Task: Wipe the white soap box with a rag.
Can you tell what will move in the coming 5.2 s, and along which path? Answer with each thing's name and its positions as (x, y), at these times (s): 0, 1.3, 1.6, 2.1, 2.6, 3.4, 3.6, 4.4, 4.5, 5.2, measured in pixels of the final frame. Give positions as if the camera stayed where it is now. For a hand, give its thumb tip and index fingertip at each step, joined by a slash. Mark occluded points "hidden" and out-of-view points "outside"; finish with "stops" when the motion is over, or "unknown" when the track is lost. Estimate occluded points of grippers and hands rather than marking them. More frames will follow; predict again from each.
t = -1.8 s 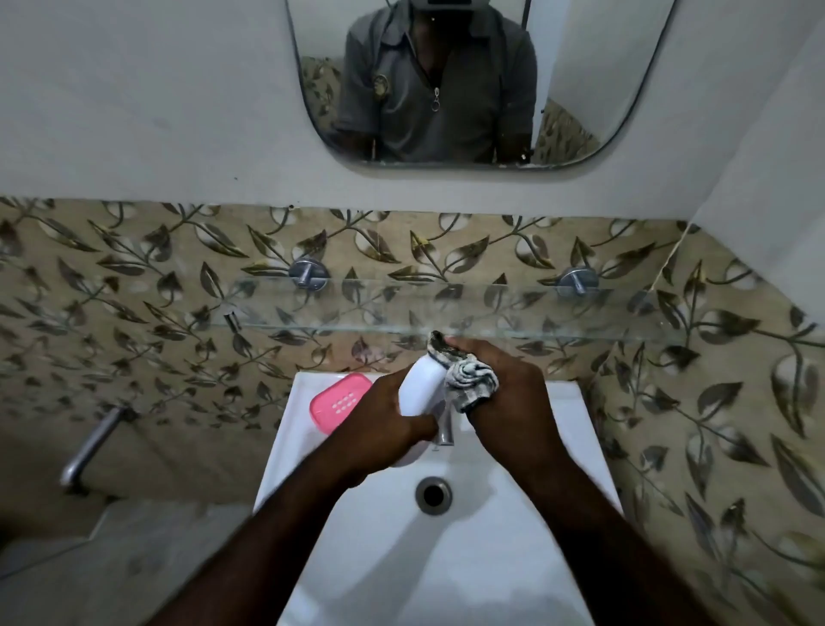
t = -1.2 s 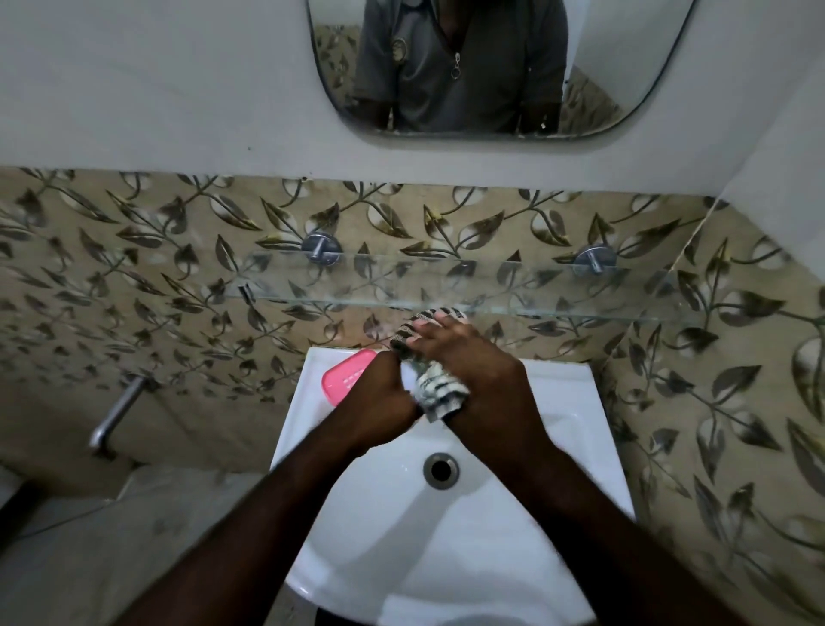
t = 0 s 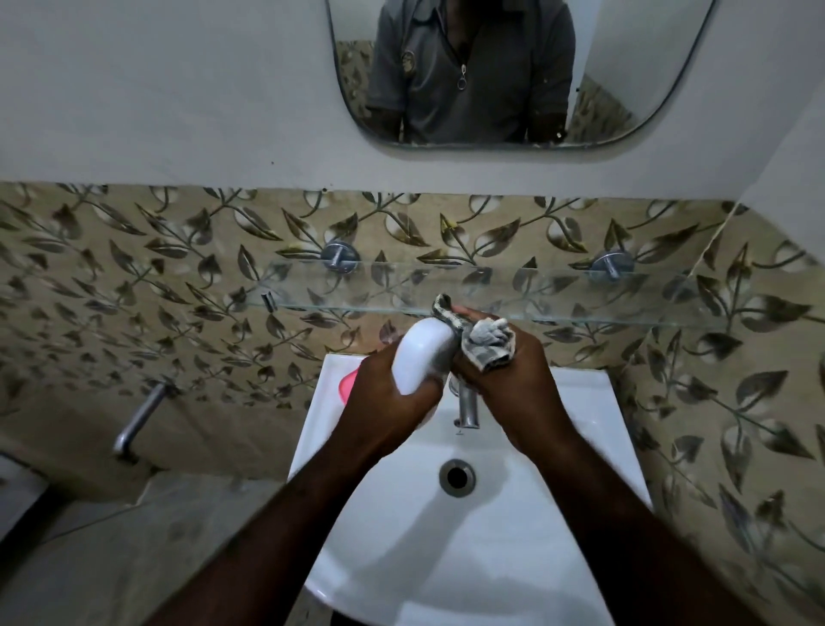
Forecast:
white soap box: (423, 361) (412, 345) (416, 346) (413, 354) (432, 353) (443, 380) (443, 389) (443, 364) (444, 363) (448, 352)
checkered rag: (482, 338) (440, 333) (449, 332) (441, 338) (503, 341) (499, 338) (487, 344) (476, 354) (458, 361) (500, 312)
left hand: (440, 373)/(436, 358) (401, 314)/(445, 311) (404, 324)/(447, 317) (396, 333)/(446, 324) (413, 338)/(454, 325) (438, 398)/(470, 353) (451, 400)/(463, 372) (464, 380)/(474, 344) (464, 375)/(469, 356) (453, 308)/(465, 310)
right hand: (450, 349)/(449, 305) (435, 344)/(424, 288) (443, 345)/(437, 292) (440, 351)/(432, 295) (470, 343)/(475, 319) (468, 341)/(474, 325) (457, 349)/(462, 327) (466, 354)/(449, 315) (455, 362)/(438, 322) (465, 317)/(470, 284)

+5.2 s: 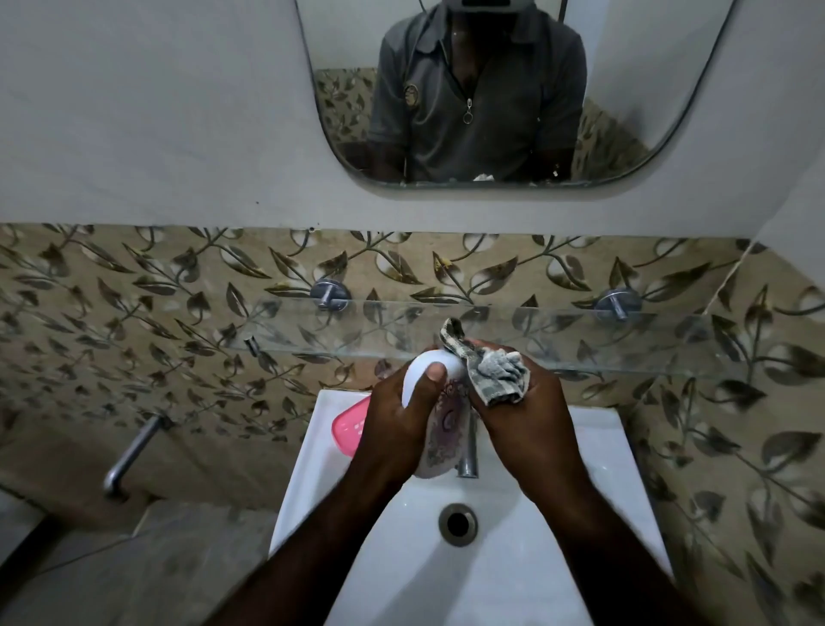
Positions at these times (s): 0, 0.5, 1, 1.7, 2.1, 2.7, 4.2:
white soap box: (437, 412) (428, 407) (410, 395) (433, 384) (424, 388) (453, 436) (494, 399)
checkered rag: (492, 372) (497, 393) (498, 442) (453, 461) (443, 454) (492, 398) (493, 501)
left hand: (441, 365)/(456, 362) (436, 378)/(437, 366) (384, 345)/(416, 349) (415, 343)/(465, 357) (419, 344)/(461, 352) (460, 373)/(497, 377) (522, 407)/(517, 350)
right hand: (454, 374)/(458, 342) (466, 400)/(463, 379) (477, 450)/(475, 417) (418, 469)/(435, 371) (415, 459)/(417, 368) (472, 411)/(473, 334) (498, 425)/(458, 410)

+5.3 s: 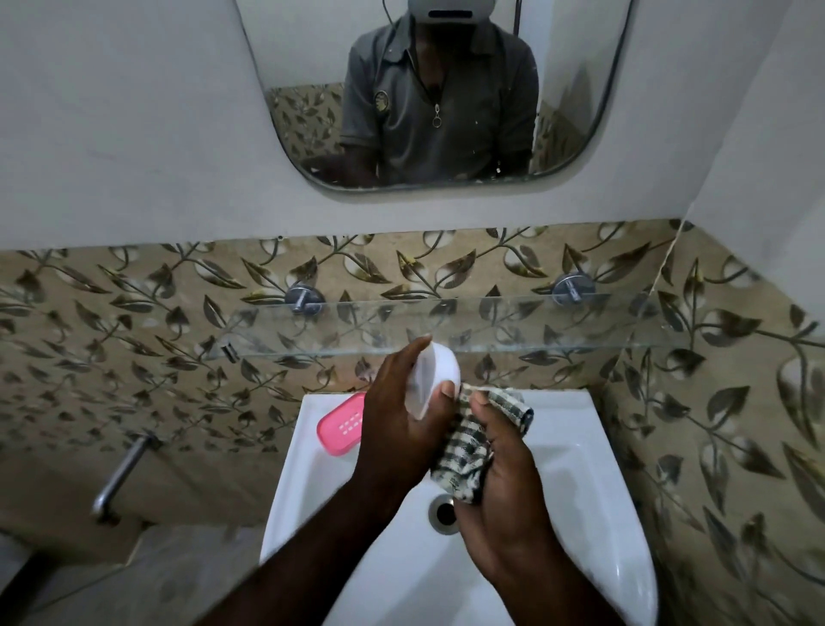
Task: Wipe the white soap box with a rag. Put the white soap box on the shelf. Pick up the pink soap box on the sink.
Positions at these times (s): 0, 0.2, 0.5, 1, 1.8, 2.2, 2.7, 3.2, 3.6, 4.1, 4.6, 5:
white soap box: (433, 382) (419, 381) (398, 378) (466, 325) (501, 321) stops
checkered rag: (477, 436) (450, 390) (415, 463) (528, 374) (517, 408) (414, 438) (387, 470) (398, 485) (400, 446) (414, 456) (426, 449) (404, 464)
pink slotted soap box: (343, 425) (343, 425) (343, 425) (343, 425) (343, 425) (329, 411) (329, 414) (319, 414) (321, 413) (346, 429) (342, 429) (318, 439)
left hand: (446, 375)/(434, 339) (435, 372)/(456, 370) (377, 341)/(429, 364) (498, 293)/(474, 272) (490, 329)/(484, 327) (358, 437)/(341, 413) (351, 448)/(321, 400) (350, 454)/(335, 398) (321, 429)/(323, 400) (322, 431)/(327, 410) (298, 412)/(318, 400) (314, 404)/(338, 412)
right hand: (464, 397)/(440, 382) (411, 387)/(432, 334) (375, 459)/(399, 378) (530, 341)/(524, 328) (521, 386)/(519, 371) (416, 439)/(415, 409) (387, 448)/(397, 448) (384, 418)/(380, 421) (391, 420)/(392, 399) (403, 429)/(397, 416) (409, 442)/(407, 418) (388, 443)/(389, 422)

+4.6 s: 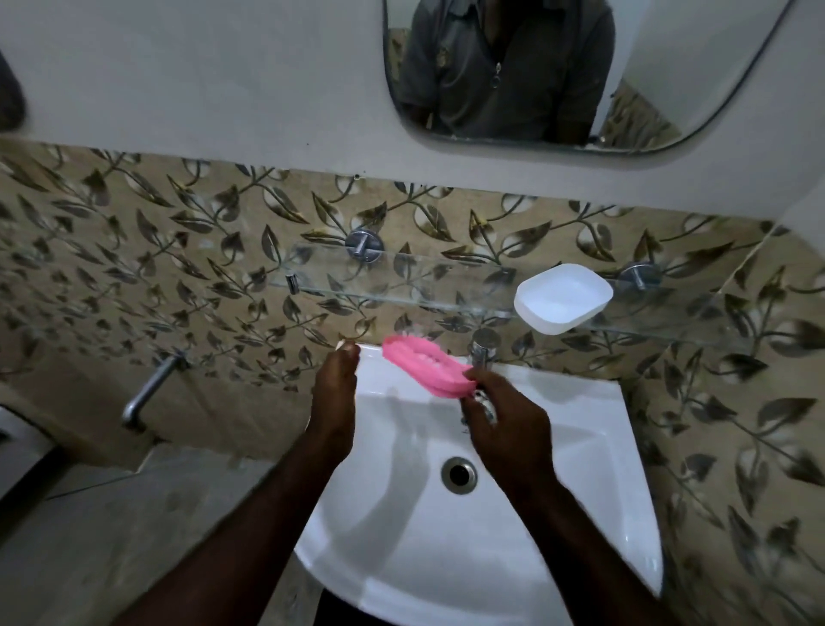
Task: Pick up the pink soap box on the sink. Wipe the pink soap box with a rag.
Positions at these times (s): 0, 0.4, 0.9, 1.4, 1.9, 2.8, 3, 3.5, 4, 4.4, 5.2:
checkered rag: (480, 405) (459, 415) (447, 420) (432, 401) (421, 394) (405, 392) (428, 356) (410, 390) (408, 424) (405, 424) (394, 420)
pink slotted soap box: (429, 367) (401, 373) (368, 392) (376, 402) (386, 385) (359, 364) (373, 366) (362, 344) (347, 347) (360, 347) (379, 360)
left hand: (354, 351)/(373, 344) (369, 346)/(390, 358) (405, 371)/(430, 401) (392, 364)/(445, 383) (392, 348)/(451, 370) (386, 332)/(431, 356) (398, 330)/(446, 343) (388, 315)/(427, 337) (387, 314)/(427, 331) (392, 307)/(426, 327) (393, 321)/(427, 343)
right hand: (464, 396)/(463, 373) (447, 393)/(445, 374) (431, 369)/(414, 353) (421, 408)/(427, 376) (408, 403)/(407, 380) (386, 396)/(388, 375) (410, 353)/(416, 328) (373, 402)/(392, 392) (391, 424)/(391, 405) (394, 425)/(387, 407) (370, 426)/(369, 408)

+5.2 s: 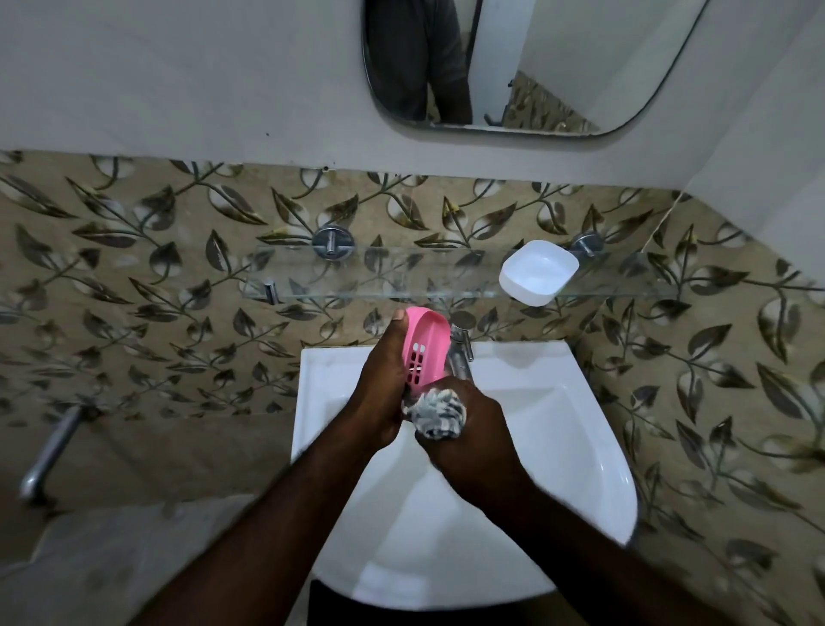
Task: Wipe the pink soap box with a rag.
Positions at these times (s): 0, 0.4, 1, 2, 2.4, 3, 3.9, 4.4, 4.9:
checkered rag: (437, 413) (433, 443) (414, 429) (439, 401) (442, 404) (419, 406) (428, 391) (417, 399) (416, 432)
pink slotted soap box: (424, 356) (416, 376) (404, 363) (413, 357) (423, 364) (417, 355) (390, 340) (391, 343) (401, 356)
left hand: (400, 317)/(429, 333) (404, 324)/(440, 354) (393, 344)/(407, 323) (409, 332)/(424, 332) (417, 341)/(433, 340) (409, 339)/(427, 343) (404, 340)/(434, 360) (364, 319)/(417, 334) (385, 319)/(420, 345)
right hand: (412, 426)/(411, 407) (428, 446)/(418, 428) (395, 419)/(388, 397) (435, 405)/(422, 387) (440, 409)/(429, 396) (402, 413)/(397, 398) (389, 403)/(392, 386) (378, 405)/(385, 376) (392, 432)/(390, 401)

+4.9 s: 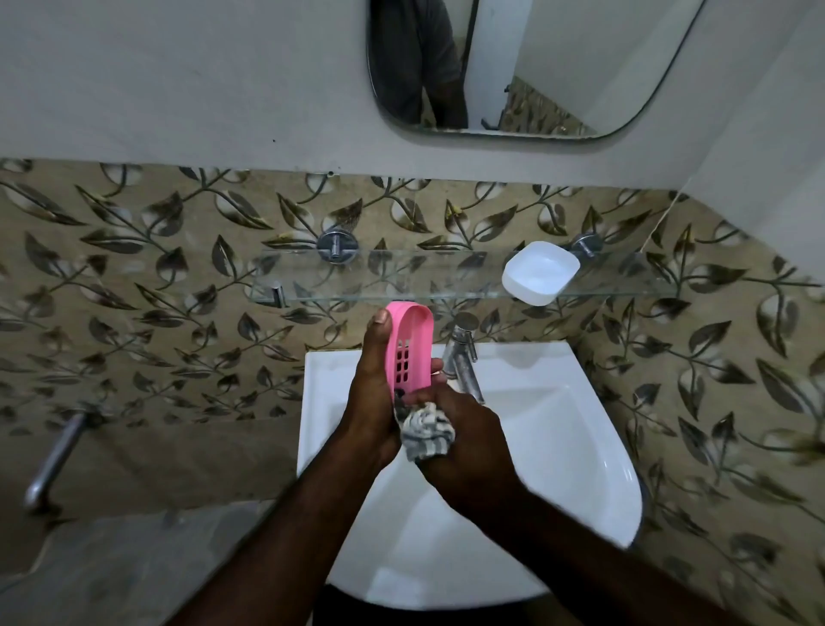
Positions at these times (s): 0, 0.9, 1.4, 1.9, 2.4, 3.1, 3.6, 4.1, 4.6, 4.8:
checkered rag: (425, 430) (440, 460) (444, 381) (439, 415) (430, 420) (462, 352) (418, 384) (457, 403) (452, 392) (449, 365)
pink slotted soap box: (407, 356) (412, 384) (421, 391) (418, 388) (417, 391) (427, 391) (403, 378) (425, 396) (424, 396) (428, 390)
left hand: (392, 319)/(426, 345) (402, 339)/(446, 371) (410, 339)/(467, 363) (396, 336)/(443, 350) (396, 342)/(440, 357) (404, 339)/(450, 341) (385, 323)/(427, 336) (412, 339)/(456, 361) (408, 336)/(448, 354) (412, 329)/(449, 344)
right hand: (401, 431)/(399, 400) (433, 452)/(417, 433) (426, 399)/(432, 394) (432, 429)/(414, 409) (429, 435)/(406, 424) (443, 357)/(440, 341) (405, 399)/(395, 394) (463, 404)/(431, 378) (446, 403)/(449, 396) (444, 372)/(445, 344)

